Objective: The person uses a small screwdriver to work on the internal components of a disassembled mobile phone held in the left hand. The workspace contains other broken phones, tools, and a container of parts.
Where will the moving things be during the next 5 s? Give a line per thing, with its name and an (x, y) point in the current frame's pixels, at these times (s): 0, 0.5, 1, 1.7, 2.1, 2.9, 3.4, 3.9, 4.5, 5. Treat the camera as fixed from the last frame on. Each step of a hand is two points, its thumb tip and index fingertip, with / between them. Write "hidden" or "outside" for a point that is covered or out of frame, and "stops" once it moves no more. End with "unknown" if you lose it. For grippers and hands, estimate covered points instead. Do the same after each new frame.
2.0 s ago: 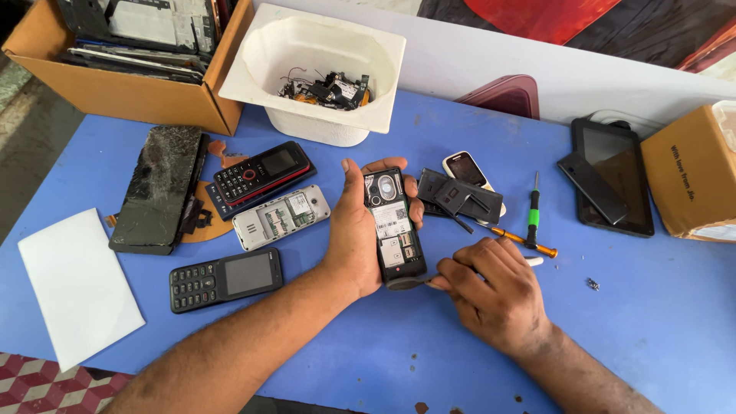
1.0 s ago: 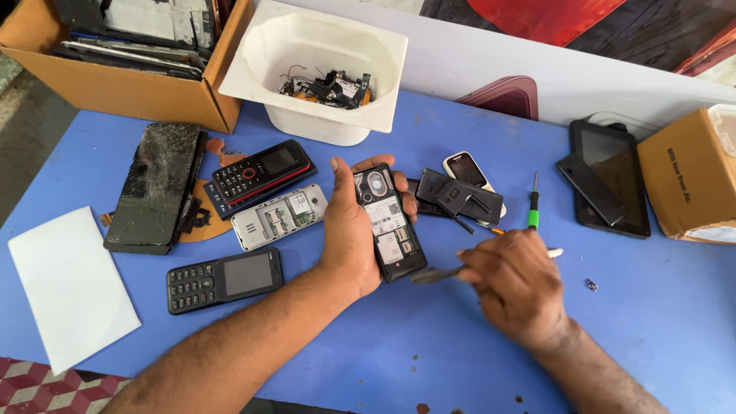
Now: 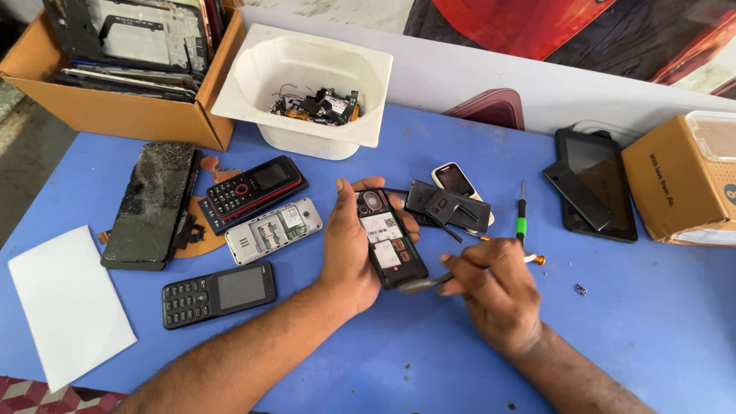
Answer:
black phone with exposed back: (389, 238) (394, 241) (397, 241) (403, 252) (394, 238) (397, 244) (399, 245) (404, 251) (410, 251) (412, 253)
gray and white toothbrush: (458, 275) (452, 280) (455, 290) (473, 278) (464, 296) (464, 300) (466, 295) (473, 281) (466, 283) (456, 282)
left hand: (337, 180)/(381, 182) (343, 182)/(387, 183) (345, 180)/(392, 180) (355, 185)/(405, 186) (340, 176)/(389, 175) (349, 180)/(396, 180) (353, 179)/(400, 182) (360, 185)/(408, 186) (398, 195)/(450, 203) (399, 194)/(447, 206)
right hand: (436, 281)/(448, 258) (422, 289)/(439, 274) (433, 300)/(448, 276) (443, 286)/(457, 265) (441, 310)/(456, 284) (440, 308)/(460, 288) (443, 308)/(461, 284) (443, 289)/(459, 271) (446, 291)/(462, 268) (442, 293)/(458, 280)

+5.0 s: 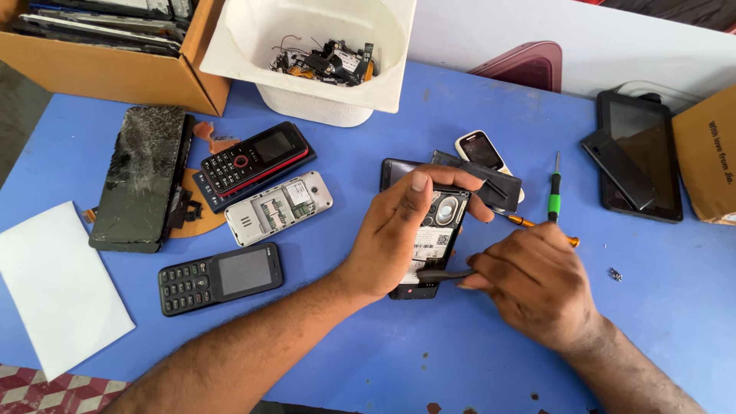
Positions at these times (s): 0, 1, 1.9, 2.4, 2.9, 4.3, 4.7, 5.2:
black phone with exposed back: (432, 243) (438, 248) (433, 248) (429, 244) (428, 242) (431, 254) (422, 241) (434, 263)
gray and white toothbrush: (478, 271) (489, 269) (476, 281) (479, 272) (488, 265) (494, 251) (523, 235) (517, 241)
left hand: (420, 175)/(474, 187) (429, 179)/(481, 199) (428, 177)/(477, 198) (419, 175)/(470, 194) (418, 174)/(468, 192) (431, 184)/(475, 207) (414, 171)/(463, 190) (438, 202)/(487, 223)
right hand: (461, 283)/(480, 269) (472, 275)/(492, 267) (457, 287)/(476, 273) (457, 279)/(475, 270) (464, 274)/(483, 264) (468, 253)/(494, 246) (500, 232)/(524, 229) (494, 236)/(513, 234)

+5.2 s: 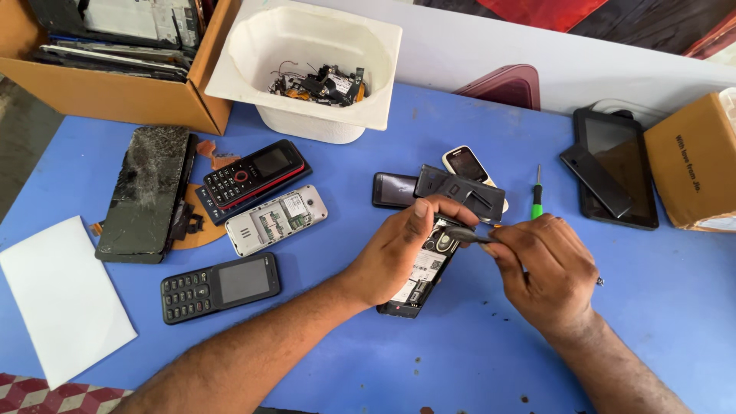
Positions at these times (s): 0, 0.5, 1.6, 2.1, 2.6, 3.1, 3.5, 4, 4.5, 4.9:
black phone with exposed back: (423, 265) (425, 267) (437, 272) (442, 276) (424, 265) (424, 264) (424, 266) (425, 268) stops
gray and white toothbrush: (501, 243) (491, 248) (507, 244) (505, 243) (513, 241) (509, 245) (498, 248) (492, 247) (496, 240) (484, 253)
left hand: (424, 205)/(473, 226) (425, 212)/(471, 229) (446, 241)/(477, 224) (453, 246)/(484, 227) (411, 198)/(466, 208) (413, 198)/(460, 219) (419, 202)/(466, 224) (422, 205)/(470, 232) (423, 212)/(474, 232) (426, 209)/(476, 225)
right hand: (480, 238)/(497, 236) (470, 248)/(489, 245) (486, 244)/(506, 239) (484, 247)/(506, 237) (490, 242)/(512, 233) (485, 246)/(506, 237) (479, 251)/(499, 242) (474, 247)/(495, 247) (479, 243)/(497, 238) (466, 257)/(485, 250)

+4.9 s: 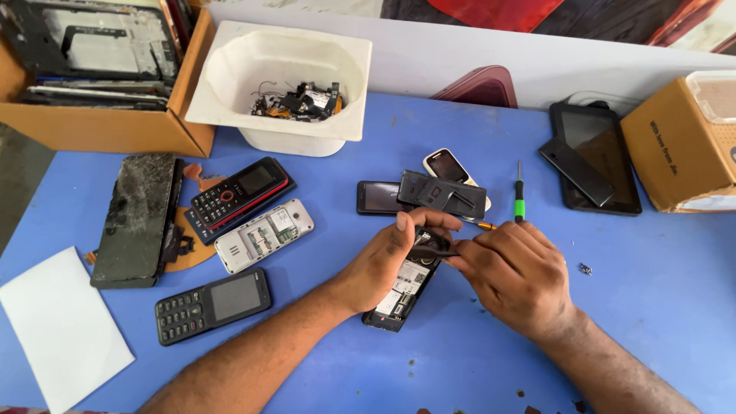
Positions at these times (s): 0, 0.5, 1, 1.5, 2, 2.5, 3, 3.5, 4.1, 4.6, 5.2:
gray and white toothbrush: (467, 255) (464, 257) (471, 244) (505, 217) (474, 245) (468, 255) (469, 252) (470, 243) (465, 246) (469, 246) (472, 249)
left hand: (401, 217)/(458, 229) (394, 204)/(437, 231) (399, 214)/(430, 240) (396, 209)/(433, 234) (391, 217)/(436, 231) (390, 211)/(436, 229) (386, 205)/(439, 233) (391, 203)/(428, 229) (391, 198)/(446, 234) (388, 198)/(441, 232) (387, 199)/(440, 230)
right hand: (450, 261)/(467, 253) (452, 266)/(466, 255) (459, 249)/(474, 241) (502, 210)/(510, 211) (463, 248)/(479, 242) (454, 257)/(469, 252) (455, 255)/(471, 247) (458, 246)/(471, 238) (455, 251)/(466, 242) stops

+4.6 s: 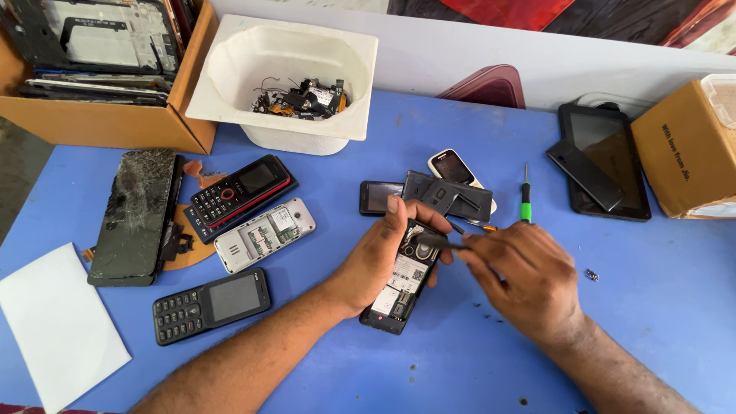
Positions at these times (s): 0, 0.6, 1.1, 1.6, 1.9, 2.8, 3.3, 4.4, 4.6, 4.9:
right hand: (463, 254)/(474, 244) (463, 255)/(476, 247) (459, 261)/(474, 256) (468, 255)/(482, 239) (463, 262)/(477, 254) (461, 268)/(470, 255) (458, 270)/(469, 255) (467, 256)/(481, 245) (457, 271)/(469, 256) (461, 262)/(477, 252)

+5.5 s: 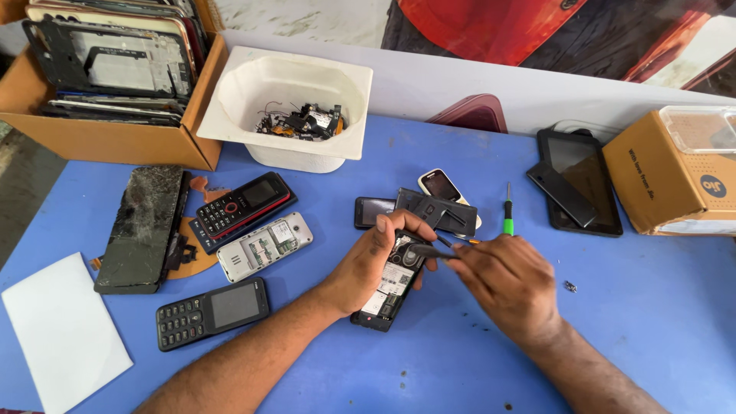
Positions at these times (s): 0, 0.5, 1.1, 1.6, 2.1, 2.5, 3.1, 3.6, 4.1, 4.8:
gray and white toothbrush: (465, 259) (460, 261) (452, 272) (453, 269) (453, 266) (461, 255) (463, 259) (460, 261) (457, 258) (446, 269)
right hand: (450, 265)/(459, 252) (447, 270)/(459, 262) (439, 284)/(450, 265) (437, 275)/(450, 262) (438, 270)/(453, 266) (447, 261)/(459, 254) (445, 264)/(462, 260) (443, 266)/(458, 260) (442, 266)/(453, 252) (429, 279)/(442, 266)

